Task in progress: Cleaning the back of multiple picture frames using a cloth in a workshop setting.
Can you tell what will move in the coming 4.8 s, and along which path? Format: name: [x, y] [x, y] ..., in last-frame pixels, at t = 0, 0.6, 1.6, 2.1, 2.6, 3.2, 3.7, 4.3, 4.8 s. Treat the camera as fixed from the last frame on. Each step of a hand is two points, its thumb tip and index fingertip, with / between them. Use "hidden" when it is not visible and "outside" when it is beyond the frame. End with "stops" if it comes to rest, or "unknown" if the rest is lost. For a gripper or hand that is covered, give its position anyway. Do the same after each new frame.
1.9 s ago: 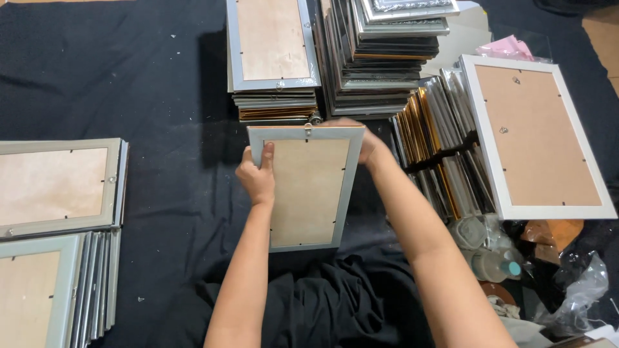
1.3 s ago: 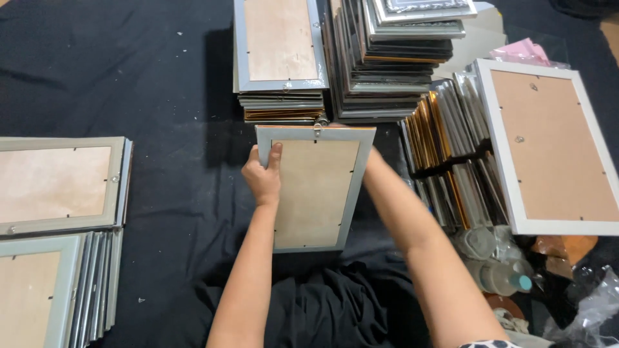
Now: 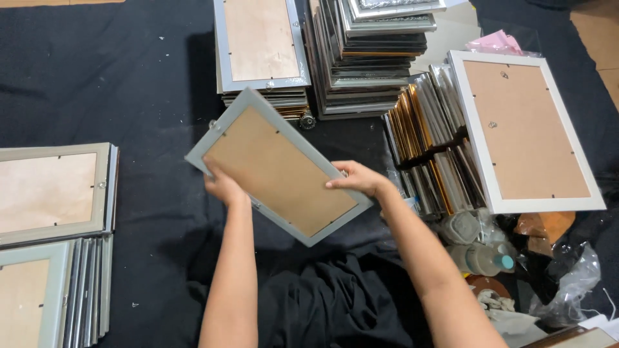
light grey picture frame: [279, 169] [282, 191] [282, 190] [281, 188] [277, 184] [294, 178] [281, 179] stops
crumpled grey-beige cleaning cloth: hidden hidden [323, 166] hidden hidden [345, 109] [333, 153] [309, 100] [323, 177]
left hand: [206, 152]/[215, 156] [302, 180]/[285, 142] [309, 179]/[294, 170] [305, 175]/[290, 163] [297, 166]/[280, 152] [258, 167]/[250, 172] [262, 146]/[246, 157] stops
right hand: [325, 191]/[322, 178] [314, 183]/[305, 171] [344, 160]/[337, 168] [345, 168]/[341, 172] [336, 204]/[338, 194] [323, 118]/[328, 105] [332, 111]/[321, 124] [350, 96]/[320, 103] [335, 137]/[321, 148]

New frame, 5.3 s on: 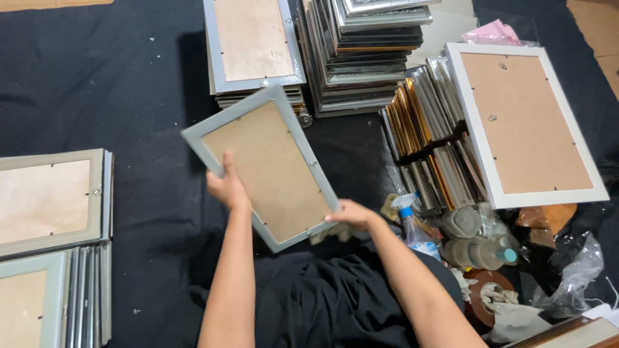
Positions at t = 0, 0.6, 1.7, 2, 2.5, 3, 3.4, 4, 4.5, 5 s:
light grey picture frame: [267, 171] [277, 196] [276, 192] [281, 196] [279, 209] [284, 210] [287, 212] [260, 199] [95, 164] [6, 191]
crumpled grey-beige cleaning cloth: [334, 232] [362, 181] [370, 181] [346, 181] [340, 183] [259, 221] [366, 202] [342, 224] [215, 194] [136, 198]
left hand: [231, 150]/[224, 164] [237, 201]/[235, 228] [295, 165]/[281, 159] [294, 165]/[292, 155] [251, 192]/[245, 174] [226, 220]/[215, 219] [225, 225]/[219, 230] [195, 208]/[181, 207] [15, 180]/outside outside
right hand: [324, 220]/[323, 207] [332, 182]/[333, 170] [385, 163]/[381, 161] [337, 181]/[343, 172] [331, 191]/[345, 172] [269, 229]/[255, 224] [363, 199]/[366, 194] [321, 201]/[331, 191] [180, 177]/[200, 172] [102, 184]/[132, 186]

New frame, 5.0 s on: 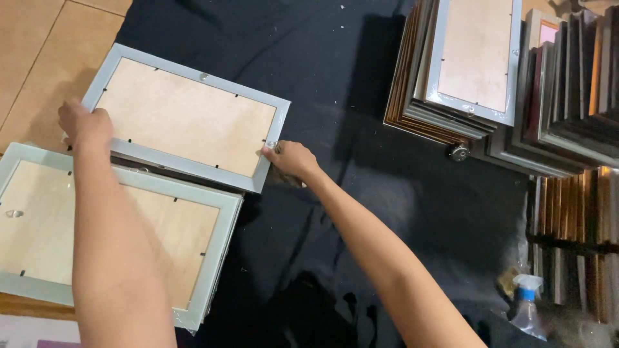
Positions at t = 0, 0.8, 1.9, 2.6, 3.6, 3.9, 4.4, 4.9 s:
light grey picture frame: [184, 118] [193, 135] stops
light grey picture frame: [476, 48] [476, 48] [492, 60] [507, 127] [431, 268] [416, 243] [423, 247] [450, 262]
crumpled grey-beige cleaning cloth: [283, 174] [365, 191] [470, 151] [462, 215] [461, 292] [438, 291] [440, 293] [458, 270]
left hand: [93, 115]/[83, 104] [278, 133]/[264, 107] [424, 118]/[404, 96] [411, 144]/[399, 140] [364, 210]/[344, 212] [352, 189]/[338, 181] [348, 221]/[336, 196] [352, 258]/[341, 215]
right hand: [264, 149]/[281, 159] [361, 171]/[360, 172] [485, 124]/[490, 124] [483, 194]/[482, 189] [478, 269]/[476, 261] [451, 270]/[450, 265] [444, 275]/[451, 274] [442, 280]/[454, 260]

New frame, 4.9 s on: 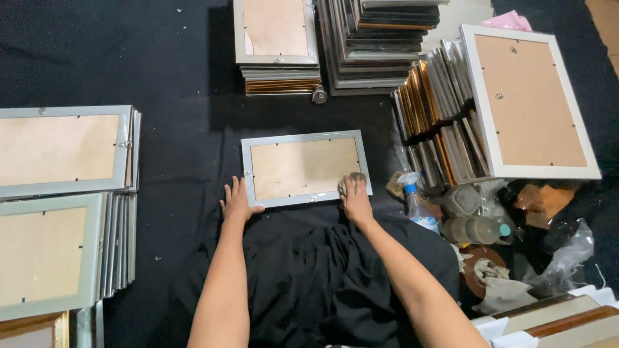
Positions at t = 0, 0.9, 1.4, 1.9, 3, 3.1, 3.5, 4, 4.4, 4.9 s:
light grey picture frame: [306, 168] [306, 168] [306, 168] [306, 168] [306, 168] [306, 168] [306, 168] [306, 168] [306, 168] [304, 182]
crumpled grey-beige cleaning cloth: [351, 182] [292, 195] [315, 194] [344, 192] [364, 181] [364, 186] [321, 188] [358, 185] [331, 188] [360, 191]
left hand: [264, 209]/[242, 177] [256, 207]/[250, 174] [266, 196]/[252, 175] [267, 200]/[248, 175] [301, 205]/[291, 177] [304, 201]/[295, 180] [297, 195]/[296, 181] [272, 217]/[249, 187] [271, 206]/[246, 187] [249, 185]/[239, 190]
right hand: [342, 195]/[346, 175] [293, 205]/[285, 195] [318, 204]/[313, 198] [345, 202]/[341, 189] [359, 194]/[362, 181] [360, 194]/[361, 192] [329, 198]/[320, 194] [361, 195]/[359, 189] [337, 201]/[330, 189] [357, 187]/[369, 183]

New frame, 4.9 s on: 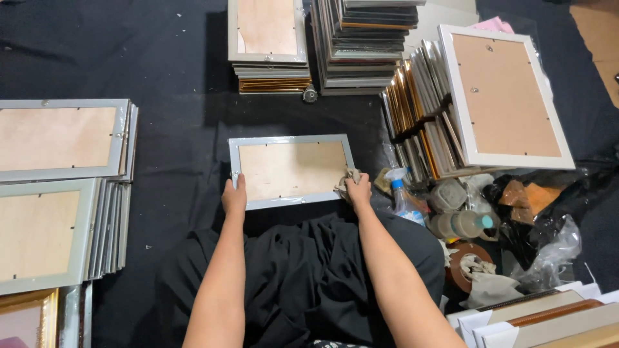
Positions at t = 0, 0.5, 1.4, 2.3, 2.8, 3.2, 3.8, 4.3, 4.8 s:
light grey picture frame: [293, 170] [298, 158] [309, 176] [309, 183] [299, 185] [303, 180] [305, 162] [303, 152] [298, 151]
crumpled grey-beige cleaning cloth: [349, 183] [366, 155] [329, 192] [343, 193] [377, 168] [264, 224] [272, 203] [336, 168] [286, 173]
left hand: [242, 174]/[233, 180] [240, 170]/[238, 170] [237, 191]/[240, 182] [236, 202]/[239, 190] [220, 206]/[228, 193] [221, 201]/[228, 187] [233, 181]/[240, 173] [244, 160]/[251, 159] [249, 158]/[241, 164]
right hand: [345, 178]/[357, 175] [366, 153]/[375, 146] [326, 194]/[331, 188] [344, 194]/[350, 184] [378, 173]/[389, 163] [271, 238]/[270, 222] [275, 222]/[275, 209] [337, 176]/[337, 166] [288, 182]/[283, 172]

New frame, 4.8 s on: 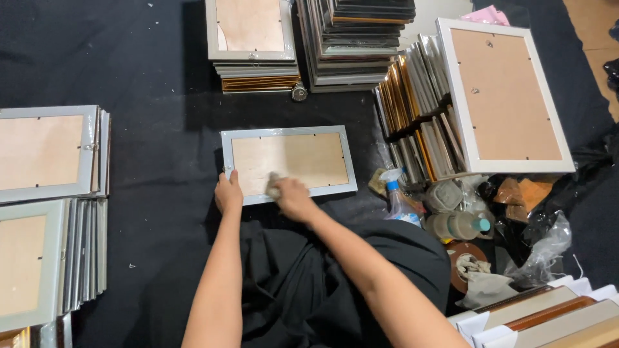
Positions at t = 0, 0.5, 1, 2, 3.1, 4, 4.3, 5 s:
crumpled grey-beige cleaning cloth: [275, 186] [297, 183] [291, 194] [342, 158] [337, 140] [294, 131] [323, 133] [312, 131]
left hand: [235, 169]/[226, 174] [239, 173]/[224, 167] [259, 189]/[237, 172] [309, 193]/[306, 176] [299, 195]/[284, 169] [296, 193]/[283, 170] [269, 202]/[234, 173] [265, 200]/[227, 178]
right hand: [277, 196]/[272, 185] [298, 198]/[295, 187] [295, 205]/[287, 193] [345, 163]/[342, 154] [334, 140]/[342, 131] [290, 141]/[287, 129] [315, 144]/[319, 130] [301, 143]/[307, 126]

